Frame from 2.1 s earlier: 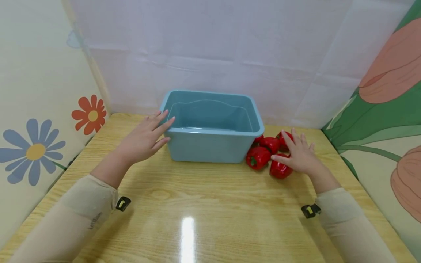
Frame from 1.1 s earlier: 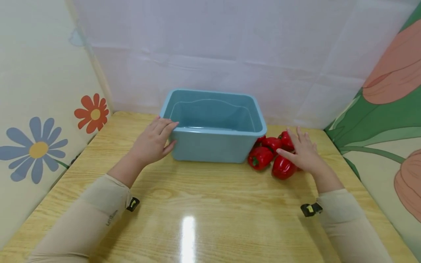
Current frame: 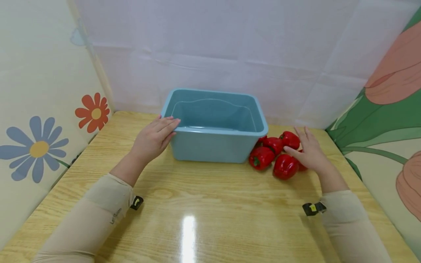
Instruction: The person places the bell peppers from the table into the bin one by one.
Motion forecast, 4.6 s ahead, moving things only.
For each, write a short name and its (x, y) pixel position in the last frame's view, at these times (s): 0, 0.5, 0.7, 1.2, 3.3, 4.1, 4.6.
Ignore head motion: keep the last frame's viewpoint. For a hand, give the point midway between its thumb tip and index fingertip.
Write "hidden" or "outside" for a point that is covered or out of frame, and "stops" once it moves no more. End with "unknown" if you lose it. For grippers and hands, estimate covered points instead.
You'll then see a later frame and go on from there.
red bell pepper: (303, 166) (303, 166) (303, 166) (303, 166) (305, 157) (305, 155) (307, 150)
right hand: (283, 136) (287, 137) (291, 138) (297, 142) (298, 158) (299, 155) (300, 149)

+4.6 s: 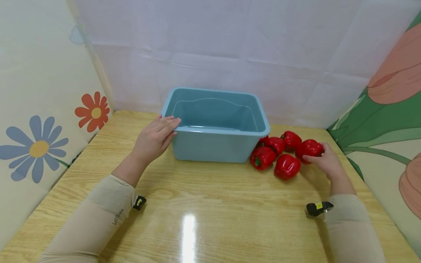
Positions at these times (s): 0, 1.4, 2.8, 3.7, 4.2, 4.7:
red bell pepper: (309, 150) (301, 128) (282, 113) (267, 112) (259, 113) (255, 113)
right hand: (302, 149) (295, 127) (276, 111) (261, 110) (253, 112) (248, 112)

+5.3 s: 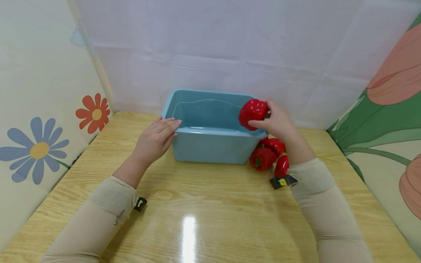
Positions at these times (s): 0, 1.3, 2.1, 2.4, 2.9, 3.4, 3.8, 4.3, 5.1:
red bell pepper: (253, 114) hidden (227, 127) stops
right hand: (247, 114) (246, 114) (246, 116) (246, 117) (253, 114) (262, 118) (268, 122) (275, 131) (277, 149)

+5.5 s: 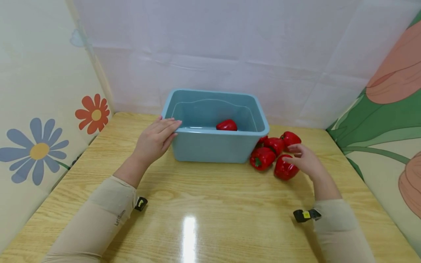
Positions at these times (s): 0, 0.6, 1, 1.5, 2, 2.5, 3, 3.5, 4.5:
red bell pepper: (286, 167) (286, 167) (286, 167) (285, 165) (285, 164) (287, 163) (288, 163) (291, 159) (295, 147)
right hand: (278, 152) (278, 160) (278, 162) (277, 161) (277, 161) (280, 162) (282, 160) (284, 157) (290, 144)

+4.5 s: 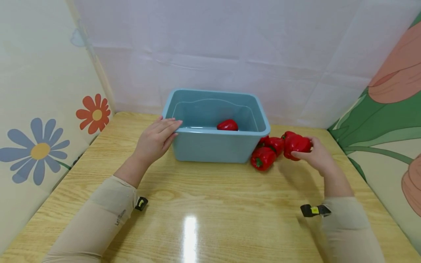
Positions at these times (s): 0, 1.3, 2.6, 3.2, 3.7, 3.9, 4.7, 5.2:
red bell pepper: (297, 147) (297, 129) (283, 114) (274, 112) (262, 113) (260, 114) (248, 126) hidden
right hand: (291, 144) (290, 127) (278, 111) (268, 110) (257, 111) (255, 112) (251, 109) (251, 110)

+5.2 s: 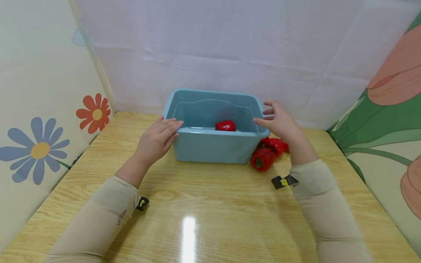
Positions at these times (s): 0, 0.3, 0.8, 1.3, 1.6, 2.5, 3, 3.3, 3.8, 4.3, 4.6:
right hand: (251, 111) (251, 111) (253, 111) (258, 111) (265, 115) (272, 133) (269, 141) (268, 145) (266, 149) (263, 153) (261, 154)

